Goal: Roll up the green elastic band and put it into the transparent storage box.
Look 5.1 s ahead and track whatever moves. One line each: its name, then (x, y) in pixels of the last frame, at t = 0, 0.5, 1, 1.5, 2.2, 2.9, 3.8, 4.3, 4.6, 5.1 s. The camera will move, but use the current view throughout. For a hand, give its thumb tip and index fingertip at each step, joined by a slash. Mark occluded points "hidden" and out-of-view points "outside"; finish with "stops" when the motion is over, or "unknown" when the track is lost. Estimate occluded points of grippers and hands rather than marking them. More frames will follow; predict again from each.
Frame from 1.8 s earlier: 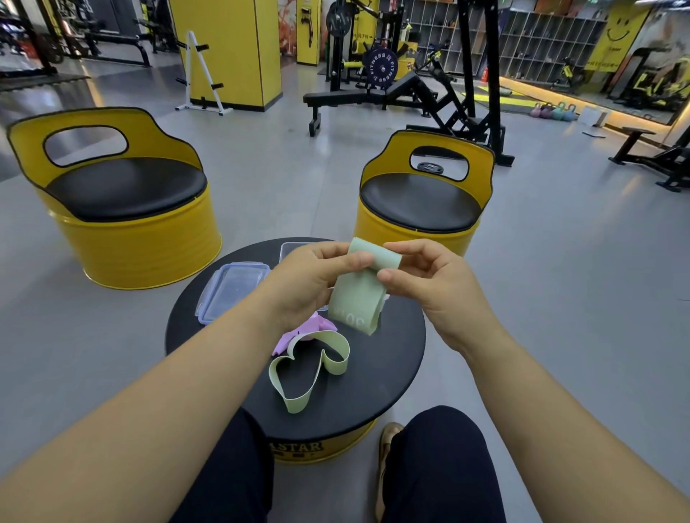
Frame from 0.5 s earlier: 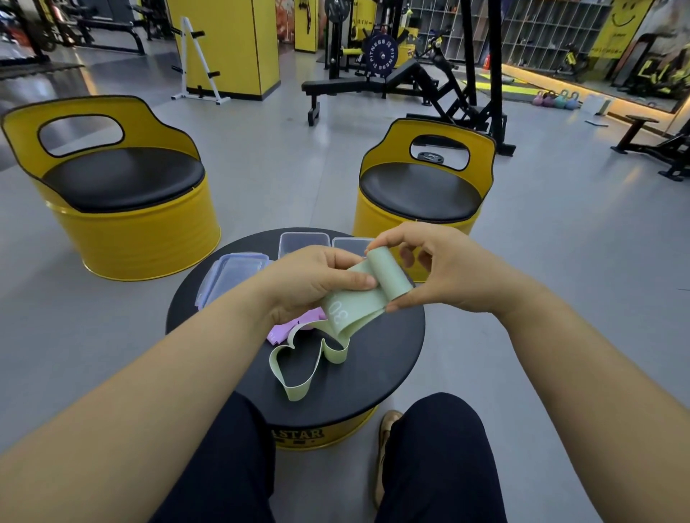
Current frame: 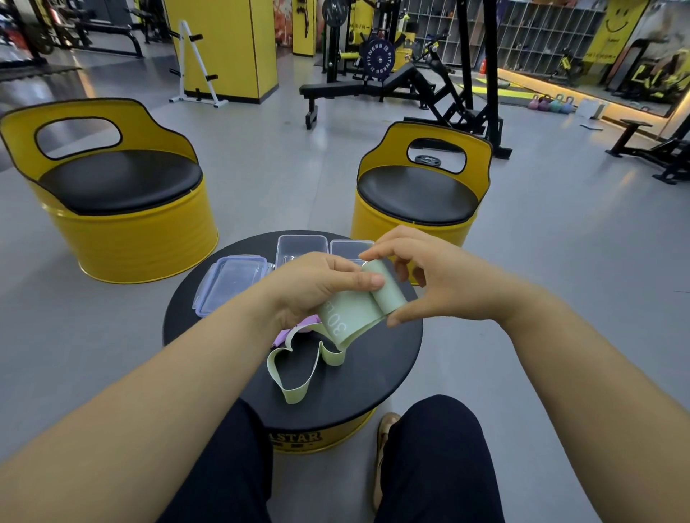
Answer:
green elastic band: (367, 301) (365, 303) (375, 290) (370, 292) (364, 304) (373, 272) (373, 272) (370, 276) (368, 291) (359, 319)
left hand: (382, 285)/(383, 292) (384, 290)/(383, 294) (372, 286)/(371, 295) (369, 297)/(377, 284) (386, 286)/(369, 293) (369, 265)/(372, 250) (370, 267)/(369, 252) (367, 294)/(366, 267) (369, 307)/(367, 286) (361, 333)/(359, 322)
right hand: (379, 322)/(354, 259) (376, 319)/(359, 266) (389, 309)/(376, 253) (394, 309)/(376, 256) (375, 313)/(355, 266) (382, 259)/(381, 248) (381, 270)/(374, 253) (377, 272)/(374, 260) (371, 293)/(371, 282) (359, 326)/(359, 302)

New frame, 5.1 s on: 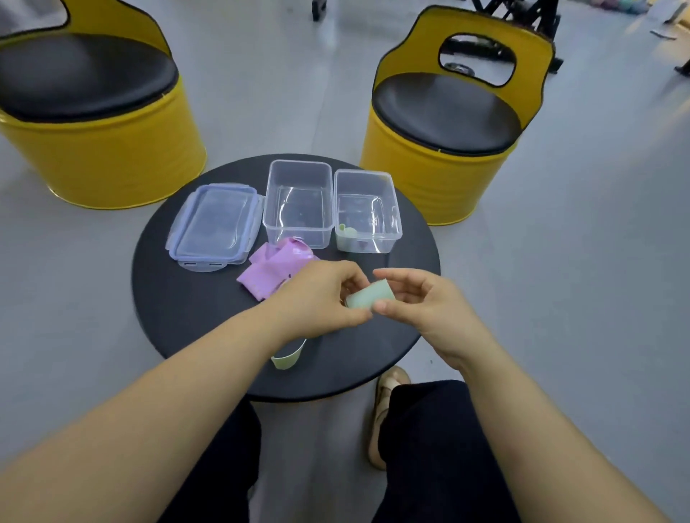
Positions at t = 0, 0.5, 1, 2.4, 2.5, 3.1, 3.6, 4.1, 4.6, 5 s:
green elastic band: (371, 295) (360, 258) (360, 257) (368, 225) (367, 230) (365, 236) (365, 236) (367, 233) stops
left hand: (372, 314)/(369, 297) (362, 274)/(359, 257) (358, 268)/(360, 252) (346, 241)/(348, 238) stops
right hand: (370, 306)/(372, 271) (366, 254)/(366, 245) (365, 249)/(364, 251) (370, 219)/(371, 221) (367, 224)/(368, 226) (361, 230)/(366, 233) (356, 233)/(363, 235) (368, 236)/(366, 231) stops

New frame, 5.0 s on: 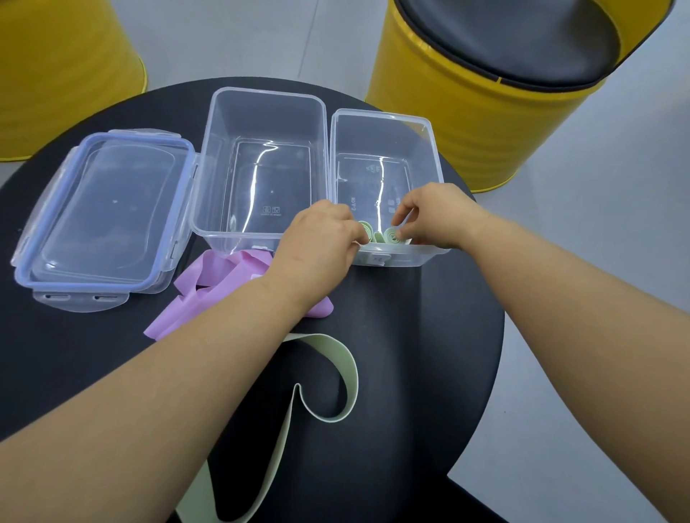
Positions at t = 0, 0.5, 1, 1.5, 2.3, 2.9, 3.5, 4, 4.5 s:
green elastic band: (289, 410) (289, 410) (289, 410) (288, 393) (343, 383) (335, 357) (363, 440) hidden hidden
left hand: (348, 247)/(357, 246) (349, 244)/(357, 245) (327, 243)/(336, 238) (269, 382)/(264, 329) (271, 401)/(300, 375) (230, 320)/(243, 296) (397, 395)/(378, 405) unknown
right hand: (395, 235)/(391, 228) (398, 226)/(395, 227) (389, 214)/(382, 214) (349, 384)/(337, 368) (443, 336)/(436, 336) (430, 335)/(424, 292) (420, 401)/(418, 388) unknown

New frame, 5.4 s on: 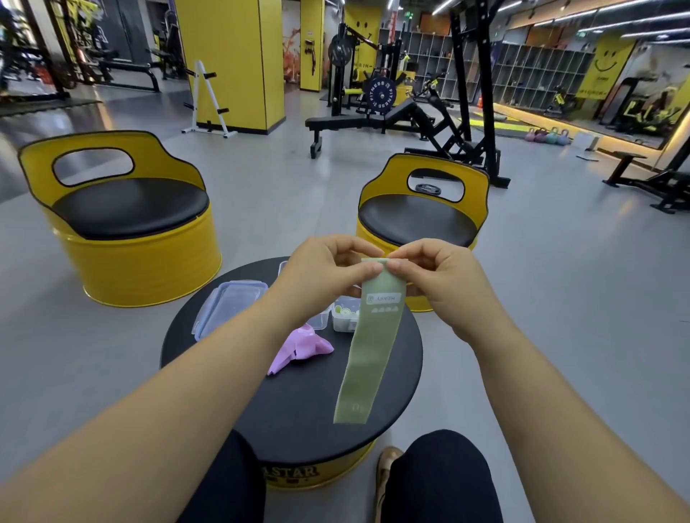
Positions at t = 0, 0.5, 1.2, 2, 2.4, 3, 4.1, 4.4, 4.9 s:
green elastic band: (371, 338) (360, 343) (361, 338) (361, 327) (363, 336) (364, 342) (360, 335) (371, 330) (361, 338)
left hand: (378, 266)/(384, 259) (369, 262)/(381, 260) (368, 267)/(379, 265) (370, 266)/(373, 263) (370, 261)/(378, 258) (372, 269)/(377, 264) (372, 271)/(373, 259) (374, 272)/(375, 259) (370, 274)/(371, 268)
right hand: (387, 260)/(386, 261) (387, 261)/(381, 257) (383, 262)/(377, 261) (380, 260)/(377, 253) (382, 257)/(375, 253) (382, 264)/(376, 258) (374, 262)/(372, 261) (379, 262)/(373, 258) (374, 275)/(374, 265)

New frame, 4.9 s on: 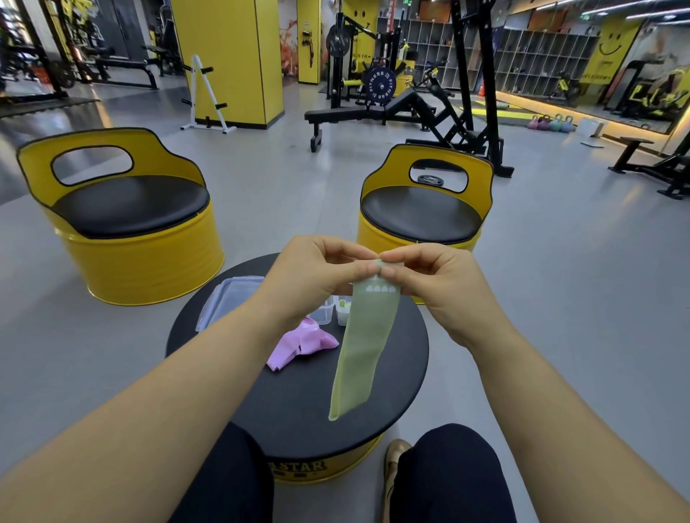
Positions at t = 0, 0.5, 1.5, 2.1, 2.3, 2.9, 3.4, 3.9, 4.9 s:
green elastic band: (367, 334) (367, 324) (363, 325) (363, 326) (362, 323) (367, 322) (367, 318) stops
left hand: (375, 267)/(376, 261) (373, 274)/(375, 258) (370, 275)/(373, 260) (375, 274)/(375, 266) (371, 278)/(370, 262) (375, 276)/(372, 269) (373, 287)/(374, 268) (376, 279)/(375, 270) (370, 286)/(375, 277)
right hand: (379, 268)/(379, 258) (383, 261)/(377, 257) (378, 267)/(372, 257) (380, 282)/(379, 259) (383, 265)/(380, 254) (384, 279)/(383, 260) (384, 266)/(376, 268) (381, 285)/(379, 264) (376, 292)/(378, 273)

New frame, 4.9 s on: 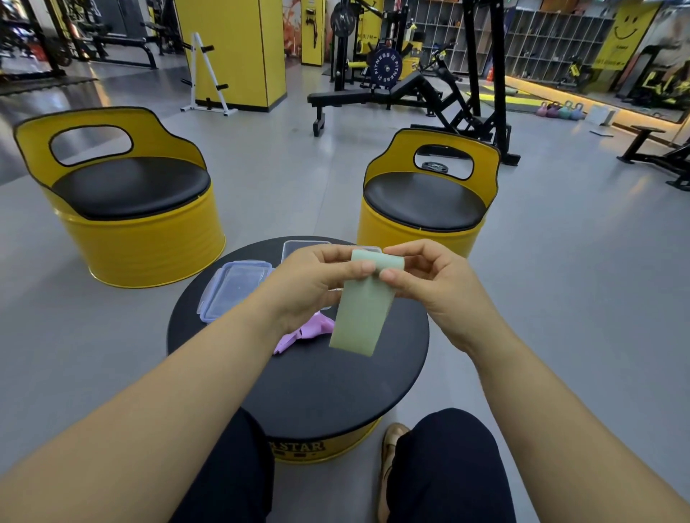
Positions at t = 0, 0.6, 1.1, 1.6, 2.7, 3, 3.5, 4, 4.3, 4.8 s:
green elastic band: (367, 300) (365, 329) (381, 323) (377, 336) (389, 308) (390, 307) (387, 301) (385, 297) (380, 292) (373, 318)
left hand: (373, 268)/(379, 259) (383, 304)/(396, 307) (383, 314)/(392, 313) (391, 330)/(406, 318) (379, 287)/(387, 262) (384, 277)/(387, 263) (382, 287)/(386, 258) (378, 268)/(379, 261) (371, 263)/(378, 250) (388, 286)/(393, 265)
right hand: (380, 274)/(383, 255) (386, 355)/(354, 283) (414, 342)/(383, 271) (407, 357)/(381, 289) (389, 274)/(391, 259) (391, 282)/(393, 260) (398, 264)/(389, 258) (391, 279)/(392, 258) (403, 265)/(393, 249) (394, 325)/(370, 254)

